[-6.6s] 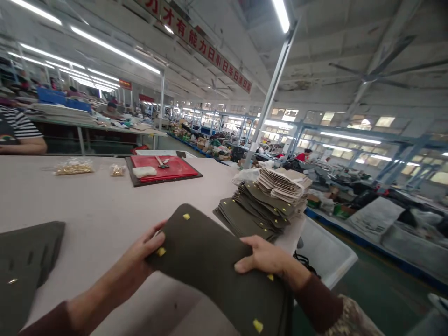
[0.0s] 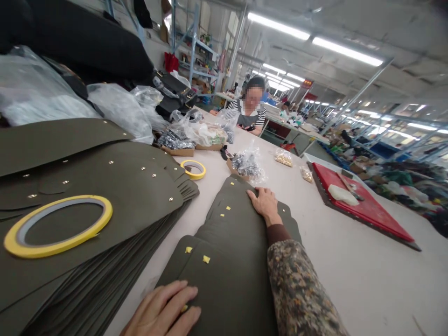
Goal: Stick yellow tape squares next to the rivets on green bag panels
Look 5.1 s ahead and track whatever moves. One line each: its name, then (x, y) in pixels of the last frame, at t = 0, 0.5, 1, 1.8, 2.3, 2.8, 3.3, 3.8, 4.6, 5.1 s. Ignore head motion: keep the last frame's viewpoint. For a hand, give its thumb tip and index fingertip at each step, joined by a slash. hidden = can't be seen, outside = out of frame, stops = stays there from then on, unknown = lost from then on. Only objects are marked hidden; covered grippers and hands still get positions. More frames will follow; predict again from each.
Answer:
yellow tape roll: (59, 225) (59, 225) (59, 225) (59, 225) (64, 226) outside outside outside outside outside
fanned batch of green riveted panels: (227, 266) (228, 281) (216, 317) outside outside stops
green bag panel: (216, 298) (215, 332) outside outside outside stops
right hand: (249, 191)/(256, 189) (247, 199)/(255, 198) (245, 212)/(253, 208) outside unknown

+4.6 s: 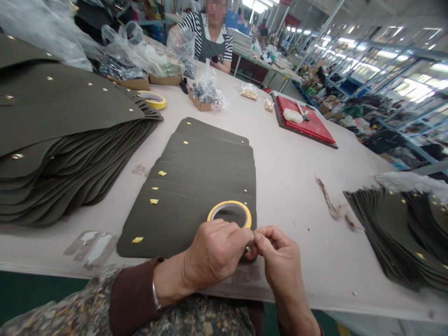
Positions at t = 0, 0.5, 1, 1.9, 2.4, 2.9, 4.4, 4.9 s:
yellow tape roll: (229, 220) (217, 220) (215, 221) (216, 223) (217, 225) (222, 224) (217, 223) (216, 217)
green bag panel: (186, 229) (186, 229) (186, 229) (186, 229) (186, 229) (186, 229) (186, 229) (175, 239)
left hand: (248, 242)/(248, 248) (229, 242)/(229, 245) (227, 243)/(227, 246) (229, 239)/(242, 218) (228, 244)/(238, 241) (235, 245)/(236, 250) (229, 245)/(229, 247) (228, 239)/(240, 230)
right hand: (255, 232)/(255, 240) (247, 248)/(248, 257) (253, 251)/(255, 247) (251, 248)/(247, 239) (245, 245)/(238, 251) (249, 227)/(249, 233) (249, 227)/(246, 230) (244, 236)/(245, 242)

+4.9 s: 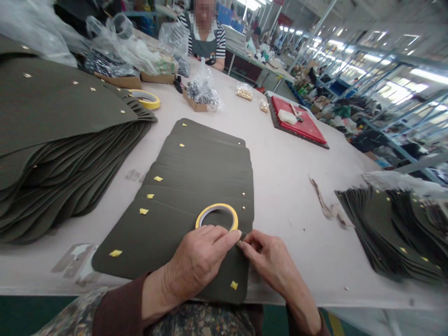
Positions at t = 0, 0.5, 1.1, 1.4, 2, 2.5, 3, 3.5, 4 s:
yellow tape roll: (216, 223) (215, 225) (215, 213) (212, 214) (213, 218) (211, 219) (219, 209) stops
green bag panel: (175, 249) (178, 252) (178, 252) (178, 253) (182, 264) (181, 265) (188, 255) stops
left hand: (229, 245)/(241, 236) (229, 244)/(236, 235) (231, 234)/(231, 237) (226, 234)/(227, 235) (226, 237)/(226, 240) (225, 239)/(225, 242) (231, 223)/(238, 221) (231, 227)/(239, 219) (232, 231)/(232, 236)
right hand: (244, 241)/(245, 246) (240, 243)/(235, 247) (252, 224)/(250, 226) (250, 225)/(249, 228) (245, 240)/(240, 243) (246, 245)/(243, 247) (249, 230)/(241, 230) (244, 225)/(237, 229) (247, 217)/(247, 221)

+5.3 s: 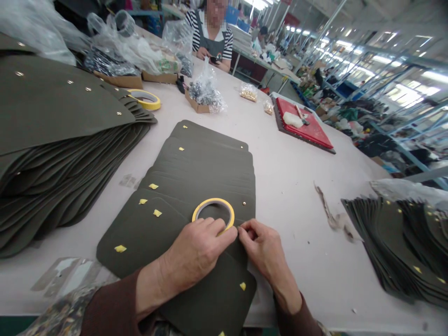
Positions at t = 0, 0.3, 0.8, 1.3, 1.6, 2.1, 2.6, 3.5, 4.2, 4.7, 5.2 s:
yellow tape roll: (213, 217) (213, 221) (213, 223) (215, 212) (215, 215) (216, 217) (218, 214) (216, 216) (214, 213) (211, 214) (210, 203)
left hand: (224, 237)/(229, 240) (228, 237)/(241, 217) (226, 237)/(230, 242) (229, 236)/(227, 239) (225, 238)/(226, 241) (225, 237)/(227, 242) (228, 231)/(232, 236) (229, 231)/(230, 240) (223, 235)/(225, 238) (221, 231)/(224, 235) (224, 219)/(237, 204)
right hand: (242, 231)/(242, 239) (247, 237)/(241, 228) (243, 242)/(234, 245) (253, 227)/(251, 230) (247, 235)/(244, 240) (249, 238)/(249, 234) (242, 235)/(241, 241) (242, 234)/(238, 238) (244, 212)/(242, 216) (244, 214)/(241, 219) (244, 224)/(241, 226)

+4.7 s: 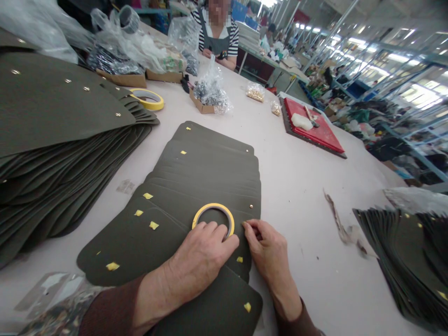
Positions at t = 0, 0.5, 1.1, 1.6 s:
yellow tape roll: (213, 224) (212, 216) (203, 205) (205, 204)
left hand: (223, 244)/(226, 250) (227, 234)/(242, 218) (220, 223)/(229, 206) (219, 219)/(228, 204)
right hand: (248, 226)/(245, 230) (248, 238)/(245, 239) (247, 228)/(241, 228) (257, 219)/(250, 219)

